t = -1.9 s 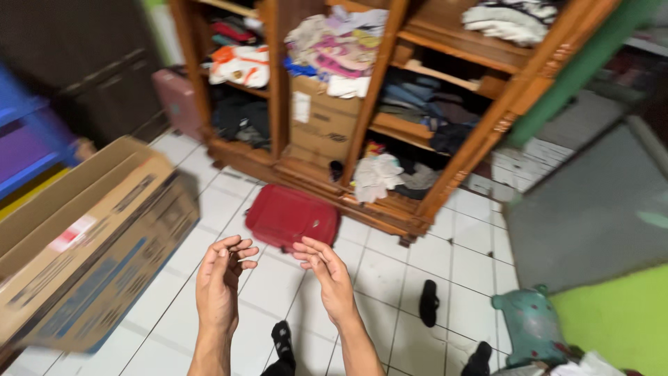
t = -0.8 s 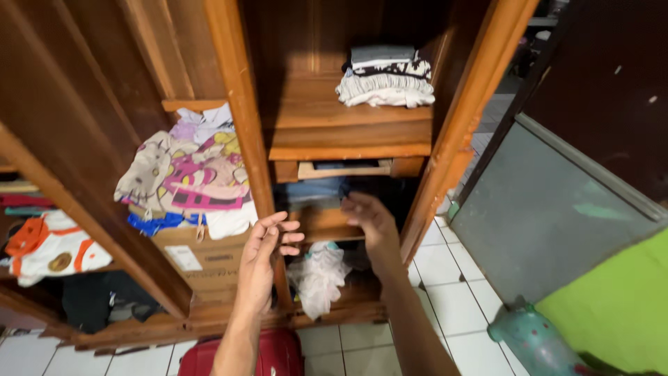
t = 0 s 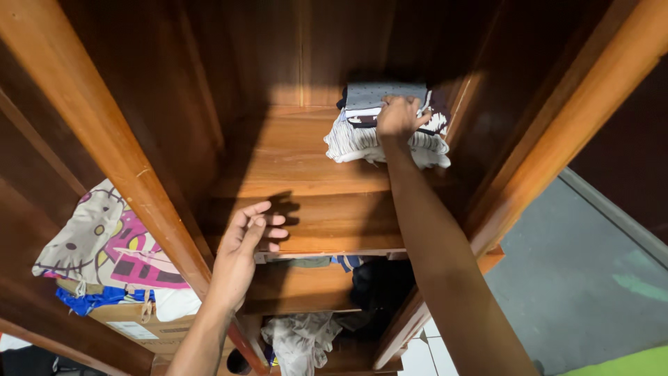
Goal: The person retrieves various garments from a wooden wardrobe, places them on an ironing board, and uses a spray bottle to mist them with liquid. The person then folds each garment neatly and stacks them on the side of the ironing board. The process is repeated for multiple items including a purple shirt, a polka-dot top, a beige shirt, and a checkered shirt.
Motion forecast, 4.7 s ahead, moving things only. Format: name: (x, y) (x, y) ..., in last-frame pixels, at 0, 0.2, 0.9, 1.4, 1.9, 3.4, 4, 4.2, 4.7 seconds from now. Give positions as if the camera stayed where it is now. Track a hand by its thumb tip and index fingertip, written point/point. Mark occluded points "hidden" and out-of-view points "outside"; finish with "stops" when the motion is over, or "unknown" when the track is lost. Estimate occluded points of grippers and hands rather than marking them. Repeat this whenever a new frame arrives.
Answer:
folded gray polka-dot garment: (382, 95) (376, 92) (335, 205) (277, 288) outside hidden hidden hidden hidden
left hand: (259, 218)/(270, 205) (275, 211)/(284, 200) (305, 220)/(317, 206) (239, 339)/(256, 308) outside unknown
right hand: (385, 110)/(384, 104) (392, 91)/(390, 86) (355, 253)/(360, 238) (338, 266)/(320, 260) outside unknown

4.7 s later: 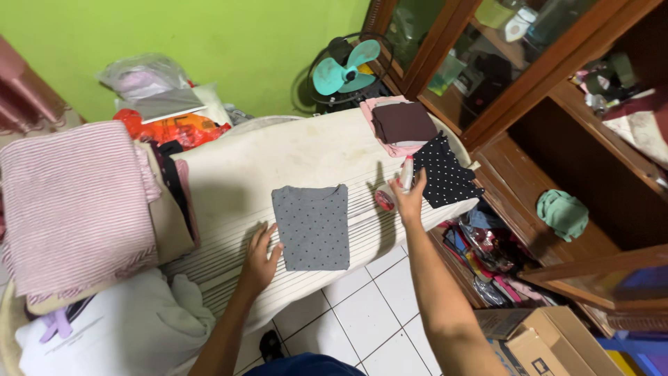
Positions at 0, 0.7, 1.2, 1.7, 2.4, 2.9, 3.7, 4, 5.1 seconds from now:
folded gray polka-dot garment: (312, 228) (312, 228) (312, 228) (312, 228) (312, 228) (314, 216) (329, 182) (328, 168) (317, 199)
clear spray bottle with pink nozzle: (395, 188) (384, 264) (390, 265) (406, 279) (404, 205) (395, 199) (395, 199) (395, 199) (369, 222)
left hand: (279, 245)/(274, 226) (266, 245)/(259, 227) (260, 251)/(251, 232) (259, 245)/(250, 227) (315, 262)/(312, 240) (326, 258)/(331, 250) (313, 162)/(332, 173) (288, 169)/(310, 171) (273, 212)/(265, 202)
right hand: (390, 182)/(421, 169) (366, 245)/(360, 243) (374, 241)/(369, 234) (383, 270)/(379, 267) (392, 196)/(414, 186) (385, 232)/(418, 225) (339, 197)/(338, 176) (312, 220)/(304, 191) (354, 207)/(353, 200)

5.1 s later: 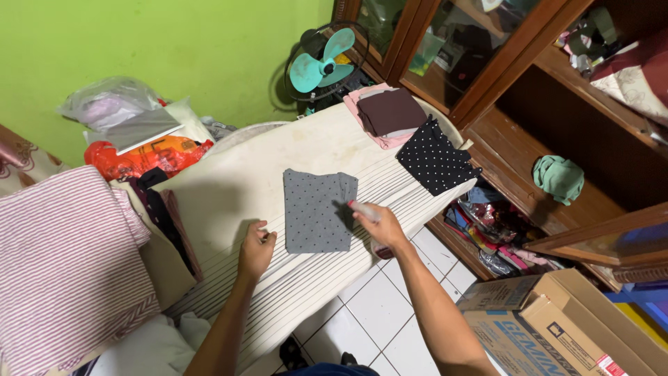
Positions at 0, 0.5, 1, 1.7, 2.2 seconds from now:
folded gray polka-dot garment: (318, 212) (318, 212) (318, 212) (321, 202) (302, 189)
clear spray bottle with pink nozzle: (376, 230) (387, 244) (401, 212) (399, 180) (399, 180)
left hand: (274, 234)/(264, 224) (274, 234)/(266, 224) (280, 235)/(271, 228) (307, 217)/(302, 204) (346, 223)/(337, 196)
right hand: (357, 215)/(354, 207) (362, 234)/(361, 229) (392, 197)/(399, 185) (372, 205)/(387, 203) (332, 189)/(325, 184)

